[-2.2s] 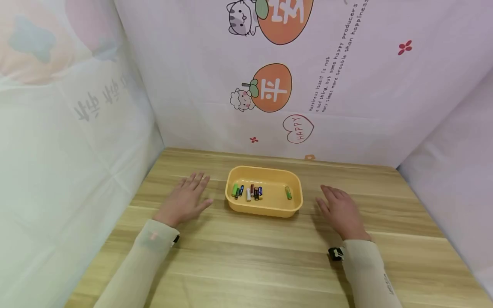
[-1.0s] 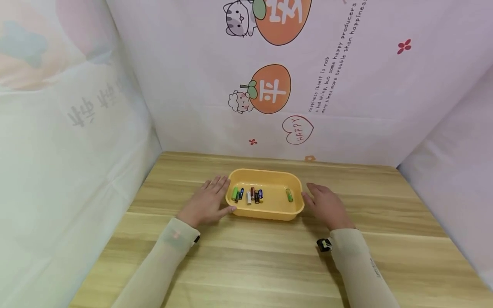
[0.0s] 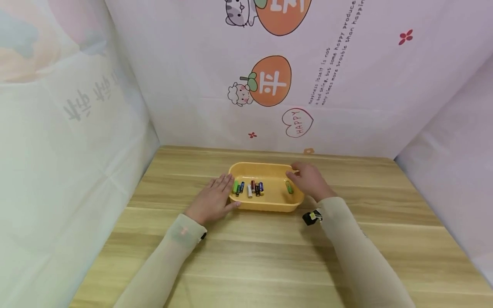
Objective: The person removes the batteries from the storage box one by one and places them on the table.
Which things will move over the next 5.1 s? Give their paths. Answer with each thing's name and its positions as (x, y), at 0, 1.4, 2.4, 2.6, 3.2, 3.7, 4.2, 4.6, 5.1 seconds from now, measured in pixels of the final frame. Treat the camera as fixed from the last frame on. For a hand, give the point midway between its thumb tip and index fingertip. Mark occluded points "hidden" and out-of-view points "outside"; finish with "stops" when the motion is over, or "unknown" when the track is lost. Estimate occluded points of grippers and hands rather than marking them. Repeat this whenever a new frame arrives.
green and gold battery: (290, 187) (278, 189) (270, 188) (271, 187) (269, 189) (270, 189) (272, 183) (275, 181) (279, 182)
right hand: (293, 169) (281, 182) (277, 185) (275, 181) (272, 186) (274, 186) (272, 178) (275, 175) (280, 174)

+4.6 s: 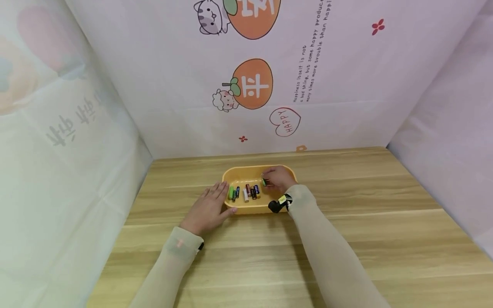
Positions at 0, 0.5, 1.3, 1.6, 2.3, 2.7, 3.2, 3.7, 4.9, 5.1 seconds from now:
green and gold battery: (267, 182) (271, 182) (277, 175) (284, 176) (295, 176) (300, 178) (307, 181) (314, 183) (320, 185) (320, 185)
right hand: (267, 176) (271, 174) (278, 167) (286, 167) (299, 168) (304, 170) (309, 174) (317, 176) (323, 179) (324, 179)

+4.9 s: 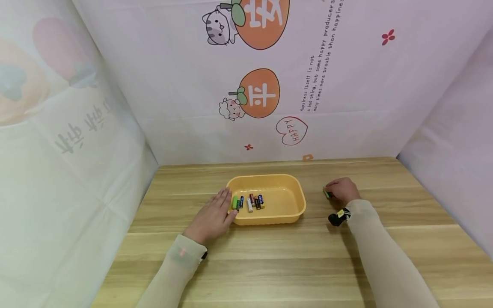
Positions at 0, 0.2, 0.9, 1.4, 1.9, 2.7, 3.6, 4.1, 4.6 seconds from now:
right hand: (330, 189) (331, 189) (332, 189) (333, 189) (333, 187) (330, 179) (304, 171) (291, 173) (281, 175)

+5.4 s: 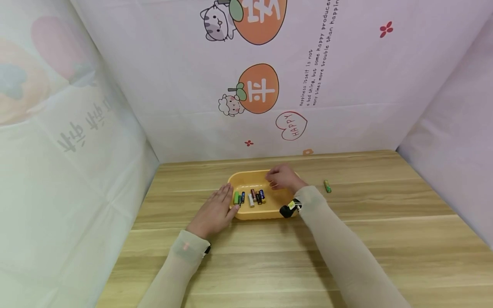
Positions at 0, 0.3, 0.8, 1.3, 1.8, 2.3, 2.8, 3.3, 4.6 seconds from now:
dark blue and gold battery: (263, 196) (263, 196) (263, 196) (263, 196) (264, 196) (264, 197) (268, 197) (268, 192) (277, 185)
right hand: (270, 177) (269, 181) (268, 187) (268, 192) (268, 194) (268, 195) (273, 194) (269, 187) (277, 182)

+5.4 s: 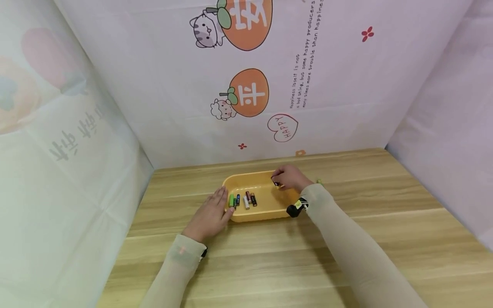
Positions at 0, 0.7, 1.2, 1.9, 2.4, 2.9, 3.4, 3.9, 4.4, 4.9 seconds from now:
dark blue and gold battery: (277, 182) (283, 179) (288, 179) (299, 177) (305, 177) (312, 180) (319, 181) (325, 183) (327, 186) (328, 187)
right hand: (277, 178) (283, 174) (288, 173) (300, 171) (306, 171) (314, 173) (321, 175) (326, 178) (328, 182) (330, 182)

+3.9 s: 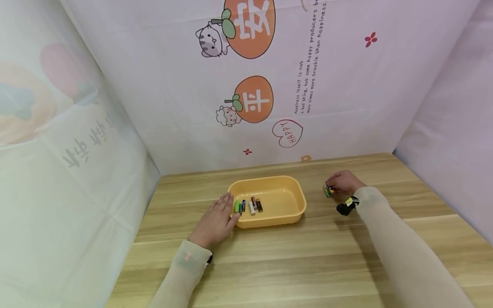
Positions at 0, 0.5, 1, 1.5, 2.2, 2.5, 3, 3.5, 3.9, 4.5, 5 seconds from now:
right hand: (332, 183) (334, 186) (336, 187) (336, 187) (336, 187) (335, 187) (339, 185) (335, 177) (327, 174) (310, 174) (300, 172)

